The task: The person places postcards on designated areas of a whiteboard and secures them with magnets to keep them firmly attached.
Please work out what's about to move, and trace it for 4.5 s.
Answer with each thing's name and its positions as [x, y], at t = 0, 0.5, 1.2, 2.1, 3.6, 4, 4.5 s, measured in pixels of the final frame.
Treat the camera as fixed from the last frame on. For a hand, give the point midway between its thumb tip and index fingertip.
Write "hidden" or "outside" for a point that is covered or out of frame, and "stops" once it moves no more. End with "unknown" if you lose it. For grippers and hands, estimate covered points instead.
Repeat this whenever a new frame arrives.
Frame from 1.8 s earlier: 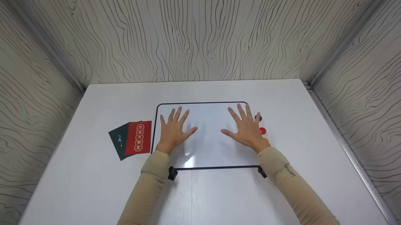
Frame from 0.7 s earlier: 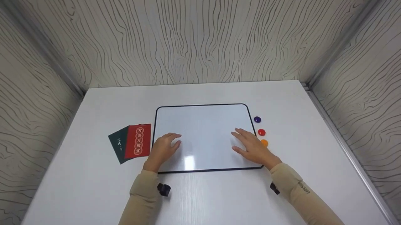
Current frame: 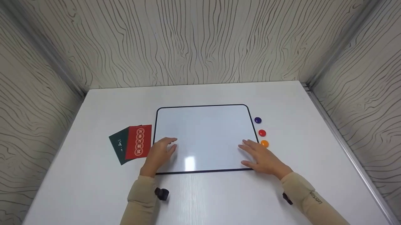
left hand: [182, 148] [180, 148] [172, 148] [163, 147] [145, 149] [140, 150] [134, 153]
right hand: [244, 159] [248, 166] stops

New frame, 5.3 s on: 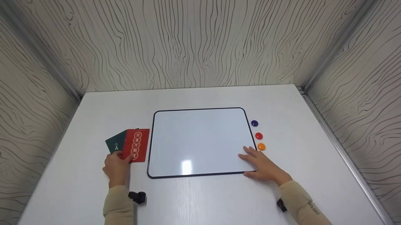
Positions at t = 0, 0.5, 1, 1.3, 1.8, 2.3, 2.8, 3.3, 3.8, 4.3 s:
red postcard: [135, 146] [135, 145] [136, 145] [135, 145] [134, 145] [134, 142] [137, 140] [142, 140] [146, 140] [149, 141]
left hand: [132, 160] [131, 160] [129, 158] [128, 158] [128, 158] [128, 157] [131, 155] [137, 154] [141, 155] [145, 155]

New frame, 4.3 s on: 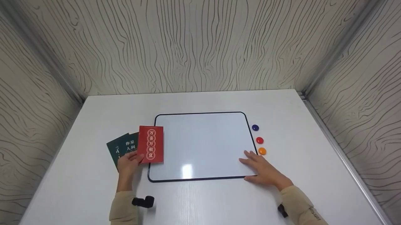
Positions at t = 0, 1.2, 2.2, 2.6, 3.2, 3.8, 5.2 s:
red postcard: [150, 144] [162, 149] [164, 153] [163, 153] [165, 155] stops
left hand: [145, 158] [156, 163] [160, 167] [159, 168] [161, 169] [162, 169] [157, 165]

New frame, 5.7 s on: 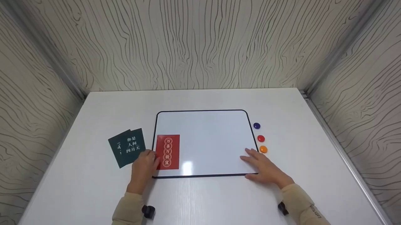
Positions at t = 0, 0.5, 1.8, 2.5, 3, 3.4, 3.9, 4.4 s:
left hand: [164, 161] [174, 167] [175, 172] [176, 172] unknown
right hand: [247, 172] [251, 166] [269, 156] stops

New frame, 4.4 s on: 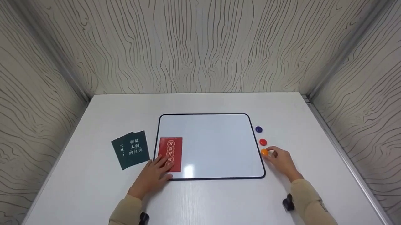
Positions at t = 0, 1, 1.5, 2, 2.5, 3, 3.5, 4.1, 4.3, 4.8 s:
orange round magnet: [264, 152] [255, 151] [247, 149] [241, 147] [234, 147] [229, 147] [224, 147] [217, 149] [214, 149] [209, 150]
right hand: [269, 159] [259, 157] [252, 156] [246, 154] [238, 154] [233, 154] [228, 154] [222, 155] [219, 156] [214, 156]

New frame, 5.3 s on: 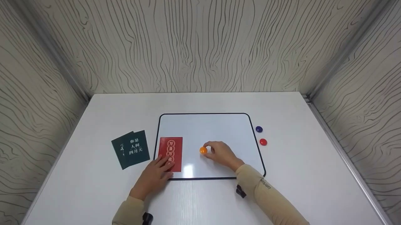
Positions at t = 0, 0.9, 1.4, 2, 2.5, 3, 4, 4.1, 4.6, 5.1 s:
orange round magnet: [203, 151] [196, 147] [192, 146] [186, 146] [183, 144] [181, 143] [179, 140] [179, 139] [176, 141] [174, 140]
right hand: [208, 156] [201, 154] [197, 153] [191, 151] [189, 149] [187, 148] [185, 144] [184, 144] [181, 145] [179, 145]

